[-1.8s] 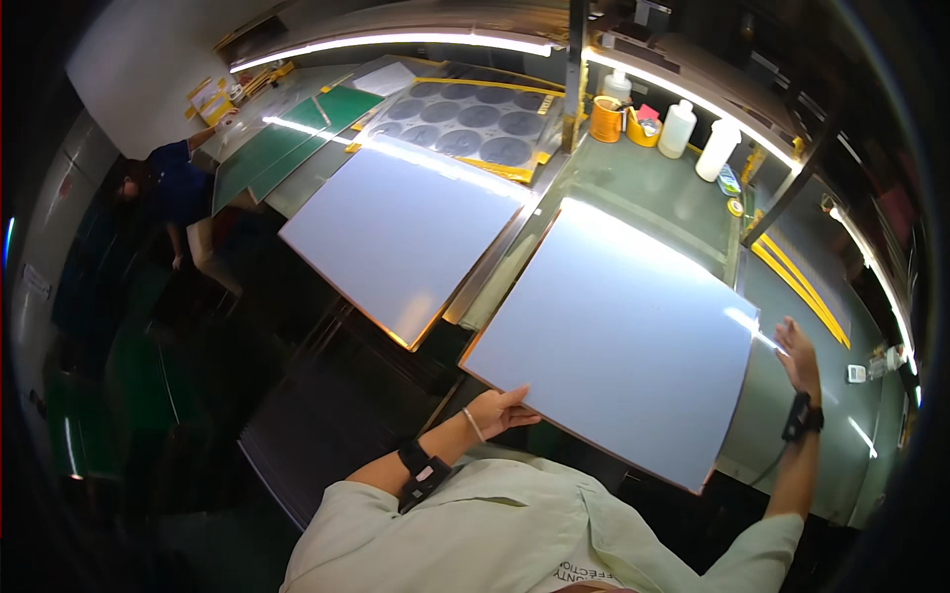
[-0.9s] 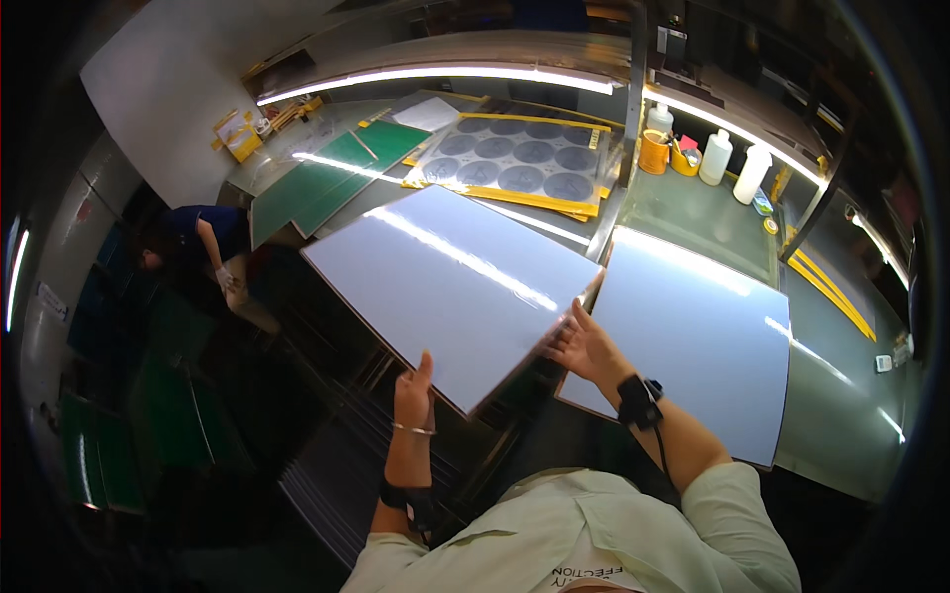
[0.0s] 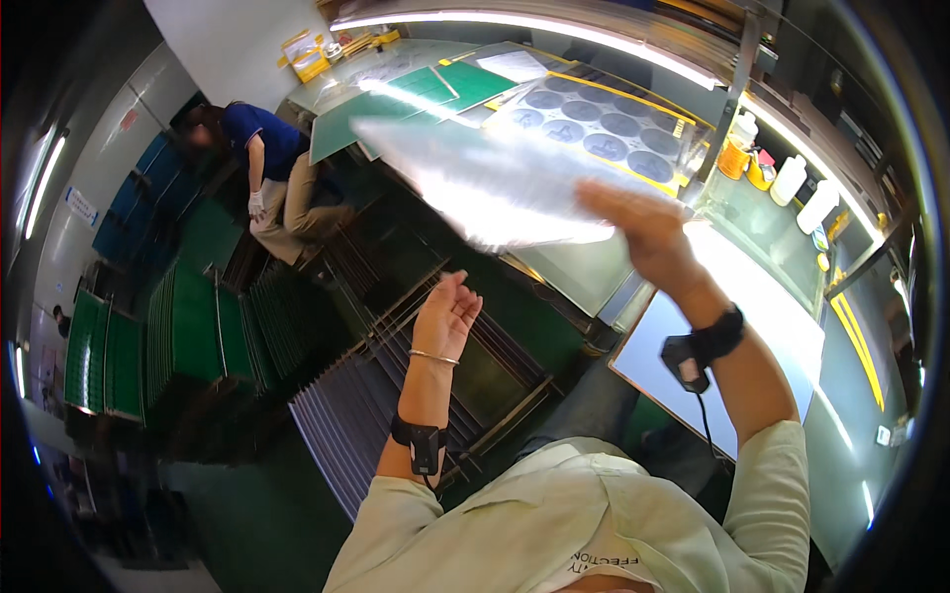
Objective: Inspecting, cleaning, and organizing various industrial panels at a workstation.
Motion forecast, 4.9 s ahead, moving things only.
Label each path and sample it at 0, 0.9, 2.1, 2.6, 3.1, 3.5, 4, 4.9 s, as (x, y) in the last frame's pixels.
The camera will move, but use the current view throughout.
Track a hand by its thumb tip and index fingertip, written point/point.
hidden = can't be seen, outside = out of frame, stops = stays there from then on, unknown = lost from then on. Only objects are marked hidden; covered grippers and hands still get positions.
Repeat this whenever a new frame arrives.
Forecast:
pale lavender copper-edged panel: (497, 181) (528, 260) (520, 224) stops
clear film with dotted circles: (497, 181) (528, 259) (712, 337) (722, 381) (721, 373) (724, 373) (721, 366) (713, 368)
left hand: (441, 283)/(458, 278) (431, 309)/(464, 290) (518, 277)/(548, 296) (581, 323)/(581, 334) (580, 350)/(574, 344) (585, 359)/(590, 351) (587, 354)/(593, 345) (591, 362)/(585, 339)
right hand: (614, 217)/(586, 200) (527, 396)/(518, 397) (780, 455)/(779, 447) (754, 502)/(757, 498) (761, 497)/(763, 501) (761, 496)/(761, 502) (764, 501)/(761, 508) (762, 506)/(763, 510)

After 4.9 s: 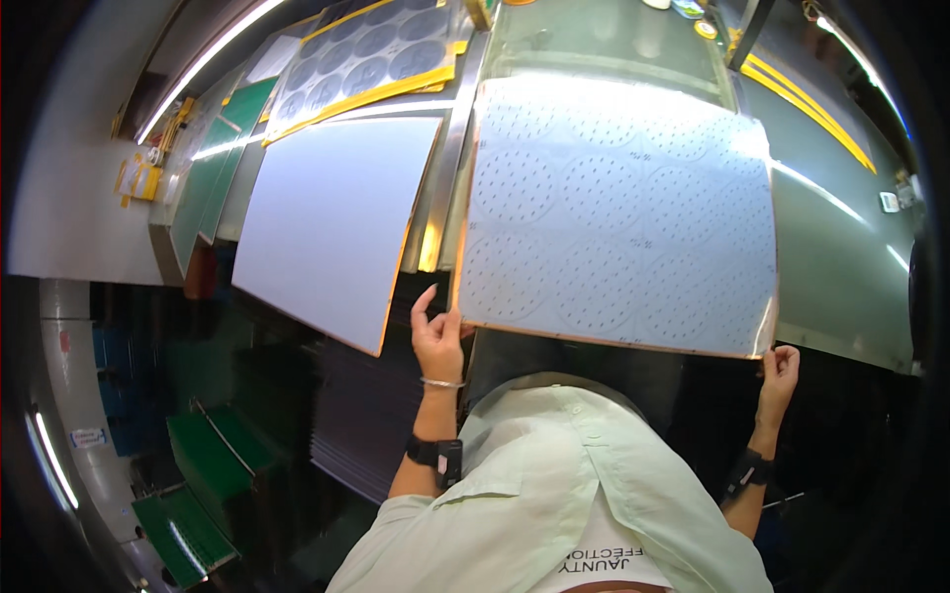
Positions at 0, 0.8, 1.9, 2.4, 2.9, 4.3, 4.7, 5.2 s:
pale lavender copper-edged panel: (334, 222) (334, 222) (334, 222) (334, 222) (334, 222) (338, 210) (271, 334) (304, 408)
left hand: (456, 308)/(438, 288) (507, 116)/(488, 93) (493, 115)/(484, 93) (489, 205)/(461, 164) (436, 310)/(454, 315) (309, 300)/(326, 283) (269, 406)/(273, 402) (314, 425)/(313, 424)
right hand: (769, 350)/(773, 353) (748, 154)/(755, 135) (750, 157)/(749, 141) (788, 305)/(774, 282) (787, 339)/(783, 338) unknown

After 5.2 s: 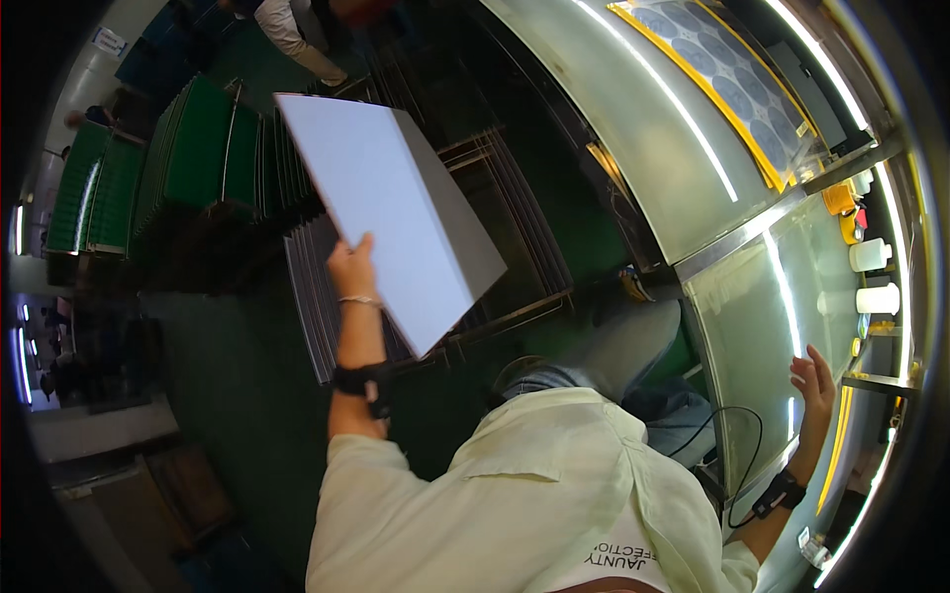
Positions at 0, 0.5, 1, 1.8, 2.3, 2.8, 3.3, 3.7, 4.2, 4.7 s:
pale lavender copper-edged panel: (393, 215) (467, 227) (475, 227) (488, 207) (495, 194) hidden hidden hidden hidden hidden
glossy blue panel: hidden hidden hidden hidden hidden hidden hidden (830, 544) (773, 547) (767, 497)
left hand: (369, 235)/(366, 232) (470, 248)/(465, 242) (481, 248)/(474, 239) (497, 237)/(489, 220) (504, 223)/(500, 212) (527, 269)/(529, 261) (686, 296)/(690, 287) (700, 317)/(704, 310) (704, 354)/(709, 349) (699, 363)/(703, 358)
right hand: (812, 364)/(809, 348) (784, 436)/(784, 424) (779, 439)/(779, 426) (777, 443)/(777, 433) (775, 456)/(776, 445) (802, 519)/(798, 509) unknown

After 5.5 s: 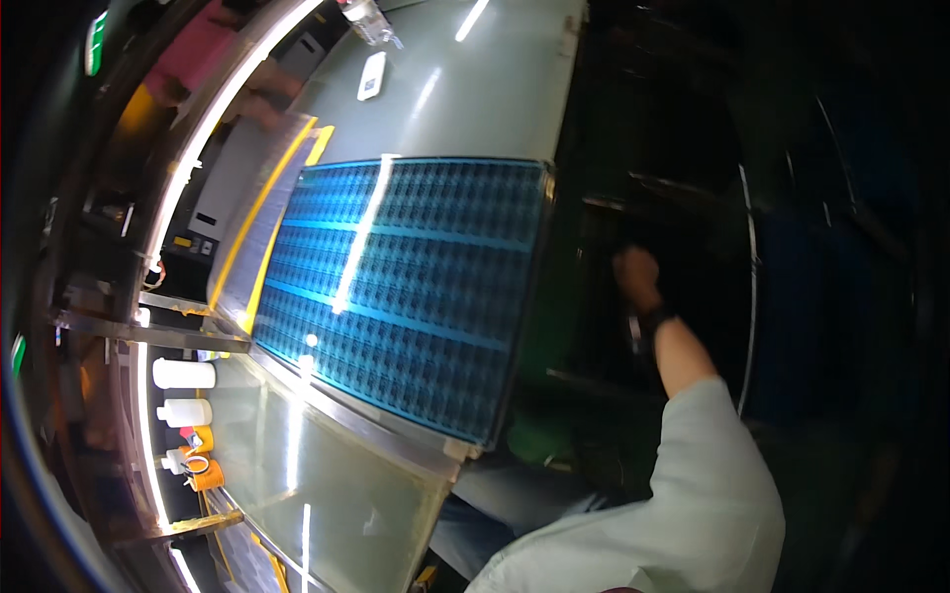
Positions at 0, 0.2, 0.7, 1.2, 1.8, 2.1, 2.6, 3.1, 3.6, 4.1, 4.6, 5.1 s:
glossy blue panel: (401, 289) (401, 289) (401, 289) (401, 289) (401, 289) (401, 289) (401, 289) (401, 289) (401, 289) (401, 289) (440, 253) (390, 298)
glossy blue panel: hidden hidden hidden hidden (694, 261) (744, 265) (460, 320) (311, 549) (350, 521) (356, 502) (359, 491) (352, 498)
left hand: (422, 529)/(417, 520) (423, 529)/(418, 520) (438, 537)/(433, 529) (448, 542)/(443, 535) (478, 555)/(478, 550) (491, 566)/(493, 563) outside/(442, 584) outside outside outside outside outside
right hand: (618, 256)/(626, 262) (632, 240)/(635, 248) (603, 300)/(611, 296) (622, 300)/(626, 298) (698, 268)/(704, 273) (828, 281)/(823, 266) (666, 418)/(656, 356) (423, 528)/(413, 516) (494, 563)/(502, 563) (521, 437)/(494, 388) (577, 190)/(568, 196) (620, 327)/(574, 309)

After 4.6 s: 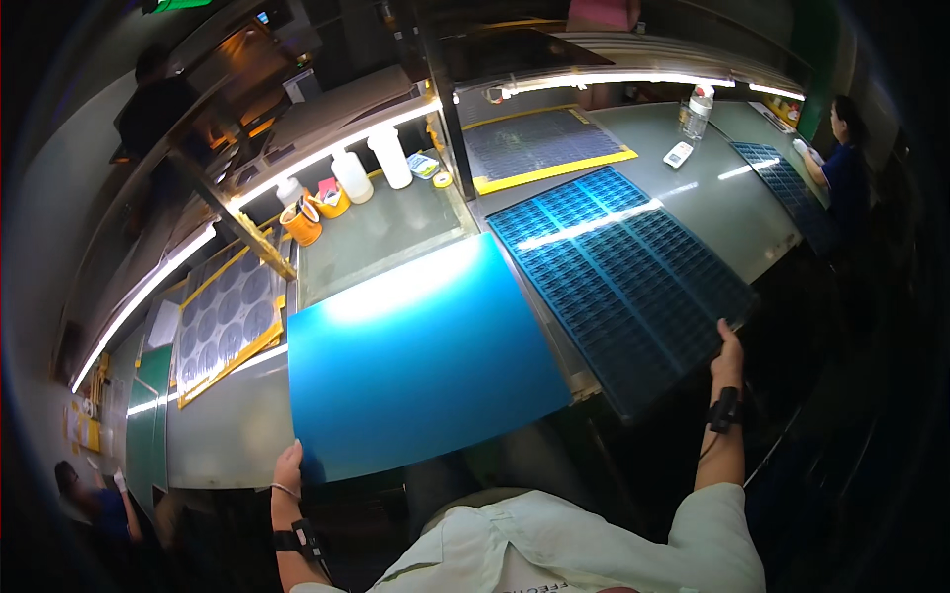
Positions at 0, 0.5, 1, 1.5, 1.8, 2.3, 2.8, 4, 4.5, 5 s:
glossy blue panel: (623, 282) (664, 269) (616, 280) (616, 280) (623, 274) (613, 268) stops
clear film with black circuit pattern: hidden (665, 266) (625, 278) (638, 261) (655, 212) (602, 272) (479, 332) (417, 360) (410, 367) (410, 373)
left hand: (295, 442)/(307, 450) (302, 435)/(306, 451) (442, 343)/(433, 316) (582, 338)/(567, 305) (614, 357)/(596, 303) (468, 295)/(505, 289) (339, 374)/(344, 372) (306, 466)/(304, 464) (322, 479)/(314, 476) (323, 480)/(314, 475)
right hand: (725, 316)/(714, 318) (735, 363)/(722, 343) (628, 427)/(630, 395) (714, 289)/(711, 289) (747, 241)/(739, 236) (796, 356)/(792, 347) (646, 372)/(645, 369) (579, 380)/(584, 385) (597, 375)/(600, 379) (597, 374)/(600, 379)

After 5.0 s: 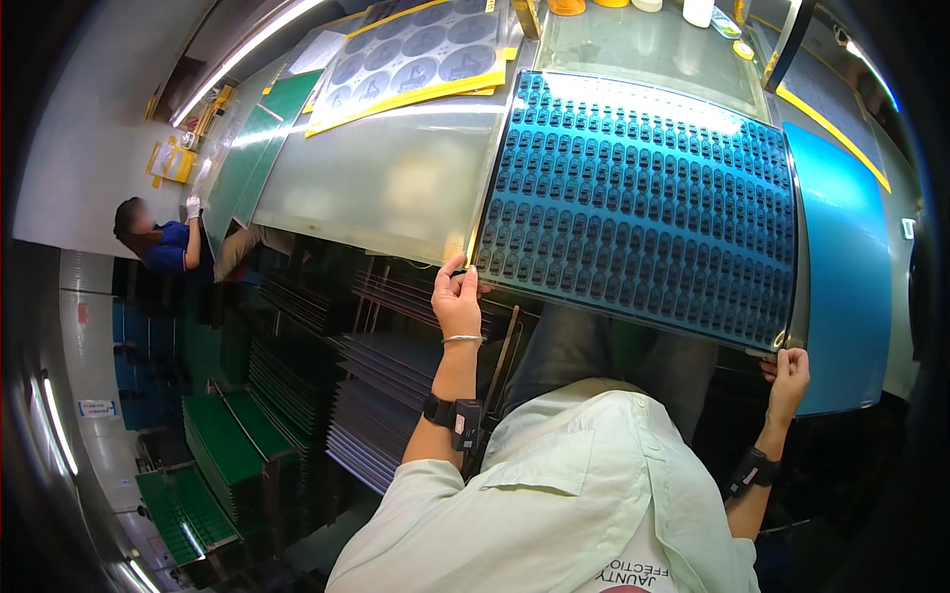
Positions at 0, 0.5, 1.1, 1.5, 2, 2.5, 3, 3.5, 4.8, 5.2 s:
glossy blue panel: (839, 259) (839, 259) (839, 259) (839, 259) (839, 259) (839, 259) (839, 259) (839, 259) (869, 325) (843, 312)
glossy blue panel: (638, 208) (638, 208) (638, 208) (638, 208) (638, 208) (647, 219) (641, 217) (667, 105) (668, 215) (668, 215)
clear film with black circuit pattern: (638, 208) (636, 212) (638, 214) (643, 235) (647, 225) (643, 221) (641, 217) hidden hidden hidden
left hand: (472, 267)/(464, 256) (453, 285)/(452, 263) (494, 227)/(488, 201) (543, 107)/(519, 87) unknown
right hand: (784, 349)/(782, 355) (766, 335)/(779, 302) (769, 161)/(778, 145) (770, 176)/(787, 159) (763, 296)/(791, 266) (771, 369)/(754, 366) (778, 355)/(781, 323) (895, 158)/(880, 149) (866, 448)/(864, 438) (819, 453)/(833, 423)

